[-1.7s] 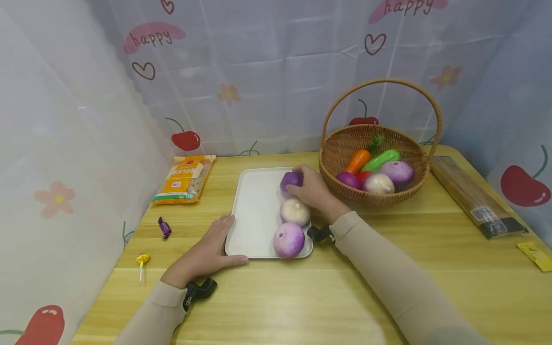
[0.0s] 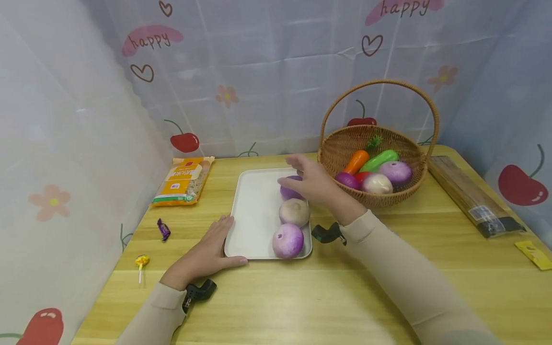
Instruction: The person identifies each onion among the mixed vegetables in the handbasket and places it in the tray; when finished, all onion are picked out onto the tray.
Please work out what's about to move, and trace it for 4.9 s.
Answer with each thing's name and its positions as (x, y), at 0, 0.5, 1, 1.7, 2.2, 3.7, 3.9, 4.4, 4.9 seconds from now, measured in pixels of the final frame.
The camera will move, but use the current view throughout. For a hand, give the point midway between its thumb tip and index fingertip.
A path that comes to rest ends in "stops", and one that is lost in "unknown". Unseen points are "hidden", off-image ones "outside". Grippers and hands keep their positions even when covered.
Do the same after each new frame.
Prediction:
right hand: (284, 169) (294, 162) (316, 151) (339, 151) (346, 150) (348, 163) (348, 164) (345, 171) (344, 177)

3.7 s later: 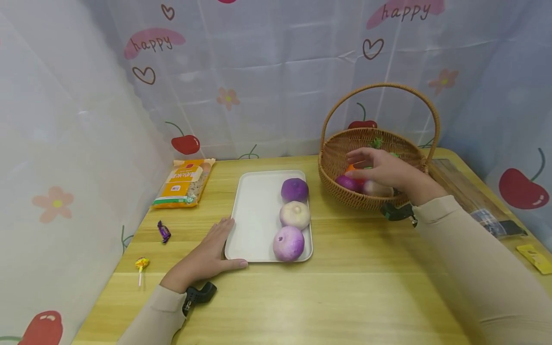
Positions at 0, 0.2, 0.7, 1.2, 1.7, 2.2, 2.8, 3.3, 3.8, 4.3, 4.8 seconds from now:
magenta onion: (347, 184) (347, 184) (347, 184) (347, 184) (347, 184) (347, 184) (346, 180) (347, 180) (349, 176) (350, 170) (346, 161)
right hand: (349, 166) (348, 167) (345, 174) (345, 180) (345, 181) (345, 180) (344, 178) (343, 182) (346, 176) (348, 165) (346, 157)

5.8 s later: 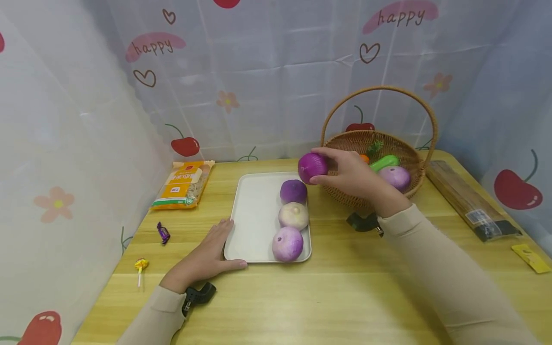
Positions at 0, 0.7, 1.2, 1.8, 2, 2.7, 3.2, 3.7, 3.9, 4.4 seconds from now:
magenta onion: (312, 168) (276, 201) (260, 218) (253, 234) (250, 237) (251, 242) stops
right hand: (313, 167) (275, 201) (261, 217) (252, 233) (248, 237) (251, 234) (253, 236) (255, 230) (257, 223) (274, 201)

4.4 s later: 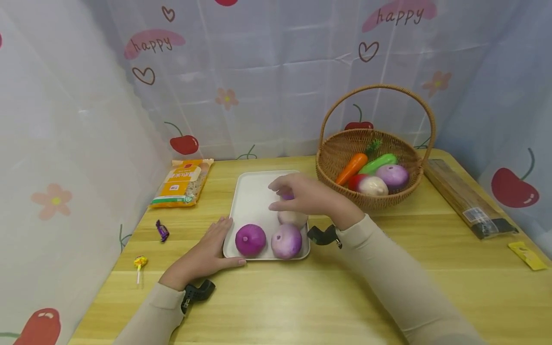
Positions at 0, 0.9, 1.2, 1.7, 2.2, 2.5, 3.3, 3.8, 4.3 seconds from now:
right hand: (273, 199) (332, 162) (346, 157) (361, 152) (364, 155) (363, 157) (362, 160) (362, 162) (363, 165)

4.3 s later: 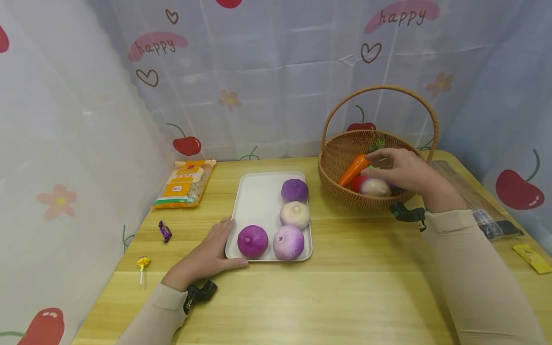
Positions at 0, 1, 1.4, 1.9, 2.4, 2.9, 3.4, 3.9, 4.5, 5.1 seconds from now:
white onion with a purple tinge: (375, 189) (375, 189) (375, 189) (375, 189) (374, 188) (374, 188) (374, 186) (372, 179) (345, 161) (297, 170)
right hand: (366, 166) (366, 173) (366, 176) (367, 180) (368, 186) (367, 187) (366, 184) (365, 167) (342, 150) (292, 160)

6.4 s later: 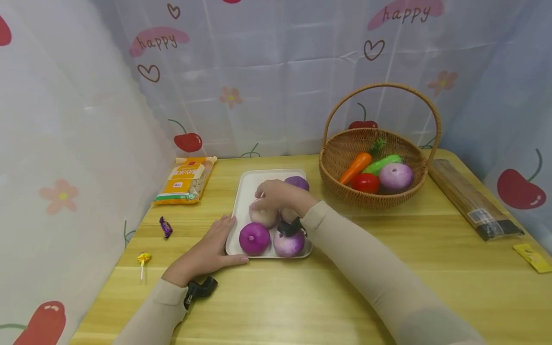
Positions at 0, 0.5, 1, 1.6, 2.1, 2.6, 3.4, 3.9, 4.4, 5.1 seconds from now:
right hand: (257, 203) (262, 196) (269, 188) (285, 175) (302, 165) (320, 158) (366, 150) (382, 155) (387, 158) (386, 159)

